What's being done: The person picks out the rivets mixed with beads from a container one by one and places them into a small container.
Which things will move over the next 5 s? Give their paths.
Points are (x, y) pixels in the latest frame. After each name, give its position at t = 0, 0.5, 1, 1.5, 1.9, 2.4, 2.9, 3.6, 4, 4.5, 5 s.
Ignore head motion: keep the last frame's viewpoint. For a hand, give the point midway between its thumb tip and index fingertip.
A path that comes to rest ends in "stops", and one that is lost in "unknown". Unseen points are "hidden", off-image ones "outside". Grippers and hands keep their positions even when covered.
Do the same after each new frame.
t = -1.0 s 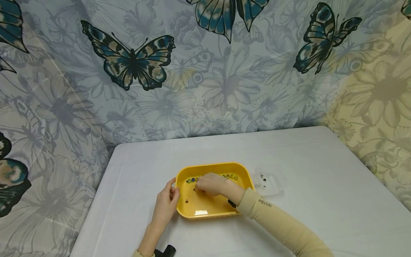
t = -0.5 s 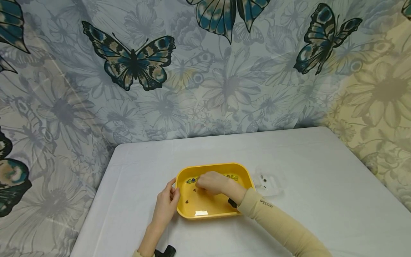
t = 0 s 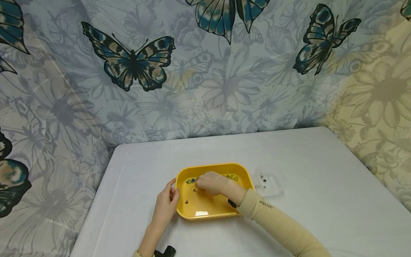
right hand: (207, 190) (208, 188) (210, 186) (214, 183) (219, 181) (223, 179) (231, 178) (242, 174) (246, 174) (254, 174) (262, 174)

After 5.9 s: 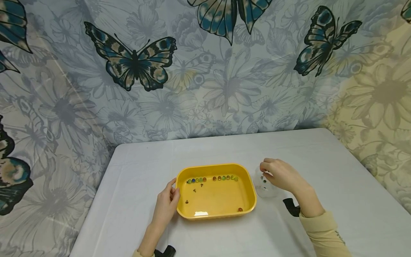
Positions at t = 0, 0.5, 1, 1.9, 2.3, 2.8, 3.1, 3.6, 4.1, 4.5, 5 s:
small dark metal rivet: (264, 172) (267, 186) stops
right hand: (270, 176) (270, 176) (265, 175) (256, 173) (250, 172) (243, 171) (237, 171) (233, 173) (229, 174) (225, 175) (221, 178)

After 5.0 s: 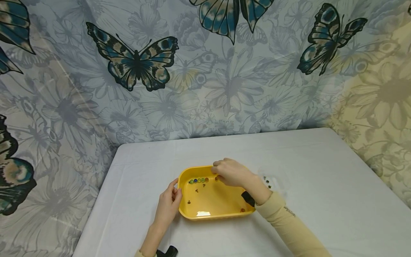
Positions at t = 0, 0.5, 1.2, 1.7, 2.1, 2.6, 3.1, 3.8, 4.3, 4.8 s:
right hand: (223, 178) (219, 179) (213, 180) (211, 181) (209, 181) (208, 182) (206, 184) stops

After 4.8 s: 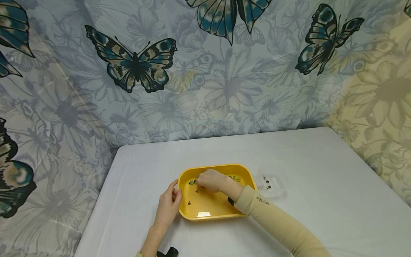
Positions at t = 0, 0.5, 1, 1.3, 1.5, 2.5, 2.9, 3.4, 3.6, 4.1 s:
right hand: (207, 187) (207, 187) (208, 188) (208, 188) (208, 188) (206, 187) (207, 183) (209, 184) (210, 183) (215, 181)

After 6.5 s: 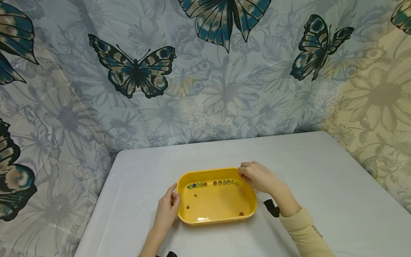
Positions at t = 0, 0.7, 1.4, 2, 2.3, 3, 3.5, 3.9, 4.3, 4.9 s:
small dark metal rivet: hidden (252, 176) (264, 178) (266, 180) (264, 184) stops
right hand: (248, 179) (258, 179) (269, 182) (272, 183) (272, 183) (268, 179) (259, 175) (251, 173) (245, 172) (236, 173)

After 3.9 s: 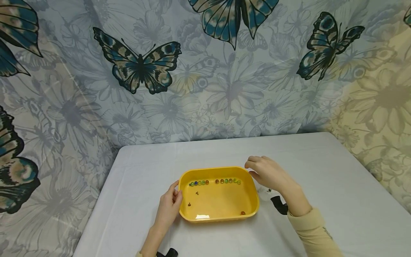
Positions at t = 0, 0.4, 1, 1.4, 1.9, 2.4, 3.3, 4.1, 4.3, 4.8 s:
right hand: (254, 173) (249, 172) (240, 173) (233, 174) (227, 176) (221, 178) (210, 183) (205, 184) (204, 186) (201, 191)

